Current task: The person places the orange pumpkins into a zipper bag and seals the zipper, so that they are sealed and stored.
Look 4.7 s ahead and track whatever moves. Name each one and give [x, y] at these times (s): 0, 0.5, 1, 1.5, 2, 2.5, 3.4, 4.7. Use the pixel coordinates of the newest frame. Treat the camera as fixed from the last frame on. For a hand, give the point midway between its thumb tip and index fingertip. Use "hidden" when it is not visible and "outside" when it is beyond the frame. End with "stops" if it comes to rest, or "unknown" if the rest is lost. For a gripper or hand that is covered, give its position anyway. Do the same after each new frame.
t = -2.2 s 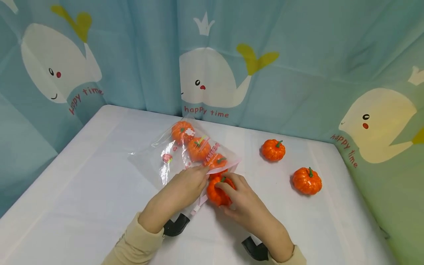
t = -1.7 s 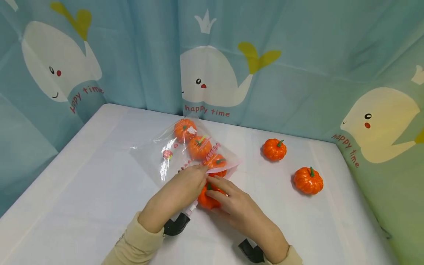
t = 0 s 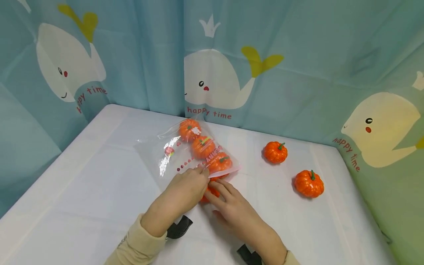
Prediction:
clear zipper bag with pink trim: [187, 158] [188, 157] [190, 155] [193, 155] [194, 156] [196, 156] stops
small orange pumpkin: [209, 189] [210, 190] [208, 187] [206, 180] [200, 175] [200, 172] [206, 167] [206, 167]
left hand: [205, 181] [204, 182] [208, 182] [209, 177] [210, 177] [214, 175] [203, 177] [205, 180]
right hand: [208, 203] [211, 207] [209, 203] [206, 202] [204, 204] [202, 205] [216, 203] [297, 177]

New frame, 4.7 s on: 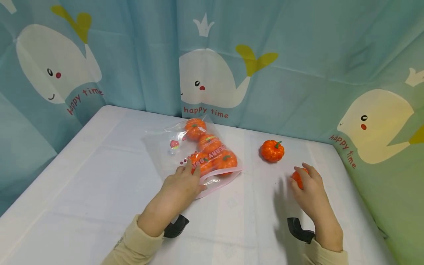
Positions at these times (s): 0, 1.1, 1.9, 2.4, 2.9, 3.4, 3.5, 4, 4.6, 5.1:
small orange pumpkin: [304, 180] [303, 182] [301, 183] [300, 182] [299, 182] [288, 178] [284, 178] [253, 181] [225, 190] [219, 188]
left hand: [201, 179] [204, 181] [205, 182] [205, 182] [205, 182] [205, 182] [205, 182] [205, 181] [208, 178] [210, 176]
right hand: [294, 175] [298, 180] [296, 180] [294, 179] [294, 180] [285, 176] [281, 175] [249, 180] [221, 190] [216, 192]

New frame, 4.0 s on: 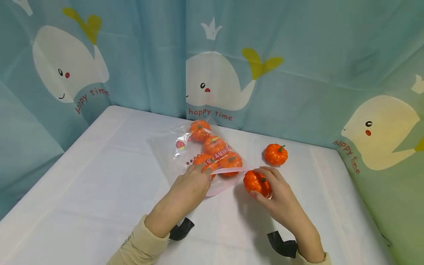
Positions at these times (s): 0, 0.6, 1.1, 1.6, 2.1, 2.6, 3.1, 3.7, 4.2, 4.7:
small orange pumpkin: [257, 183] [230, 192] [223, 189] [221, 188] [219, 188] [216, 186] [211, 178] [209, 173] [207, 170] [206, 168]
left hand: [209, 183] [212, 180] [213, 177] [213, 179] [213, 179] [213, 181] [214, 183] [215, 182] [218, 180] [219, 179]
right hand: [253, 183] [224, 192] [220, 194] [224, 195] [223, 201] [221, 202] [215, 201] [216, 201] stops

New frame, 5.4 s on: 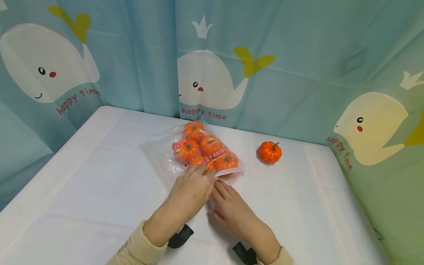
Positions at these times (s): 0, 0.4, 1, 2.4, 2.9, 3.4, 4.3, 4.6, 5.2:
small orange pumpkin: [269, 152] [269, 152] [269, 152] [268, 151] [267, 150] [267, 150] [263, 157] [264, 164] [261, 173]
right hand: [211, 197] [208, 196] [228, 191] [267, 148] [266, 149] [265, 149] [260, 156] [261, 163] [259, 172]

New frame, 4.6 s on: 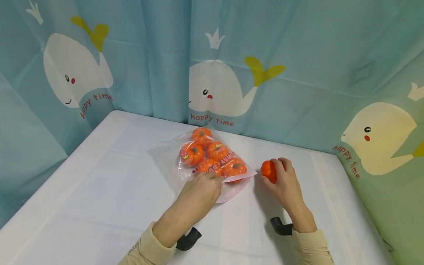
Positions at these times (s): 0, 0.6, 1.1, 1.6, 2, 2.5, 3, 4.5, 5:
small orange pumpkin: [272, 172] [270, 180] [262, 186] [254, 191] [247, 196] [234, 201] [227, 201] [220, 188] [217, 183]
right hand: [268, 170] [267, 179] [258, 185] [250, 191] [241, 197] [227, 202] [224, 204] [219, 215] [216, 219]

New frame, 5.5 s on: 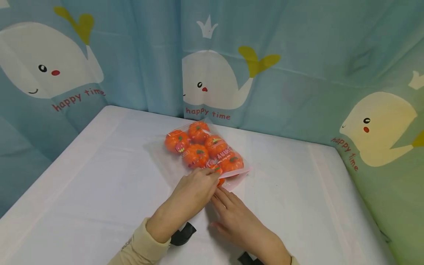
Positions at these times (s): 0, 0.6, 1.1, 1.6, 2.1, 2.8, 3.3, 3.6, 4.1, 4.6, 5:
clear zipper bag with pink trim: [199, 158] [198, 156] [199, 160] [201, 162] [201, 162] [201, 155] [214, 150] [221, 144] [230, 158] [229, 165] [231, 162]
small orange pumpkin: [177, 142] [177, 142] [177, 142] [177, 142] [177, 142] [176, 140] [182, 140] [189, 156] [203, 188] [203, 192] [204, 186]
small orange pumpkin: [196, 157] [196, 157] [196, 157] [196, 157] [196, 157] [195, 152] [204, 139] [209, 150] [219, 172] [220, 179] [220, 176]
small orange pumpkin: [212, 176] [212, 175] [211, 177] [211, 177] [211, 177] [211, 168] [211, 154] [216, 147] [226, 144] [225, 151] [226, 149]
left hand: [217, 183] [218, 182] [208, 189] [200, 200] [199, 193] [192, 175] [182, 155] [180, 141] [189, 124] [198, 139] [200, 136]
right hand: [211, 209] [218, 204] [248, 190] [253, 171] [248, 168] [252, 163] [261, 152] [274, 144] [292, 132] [286, 144] [290, 141]

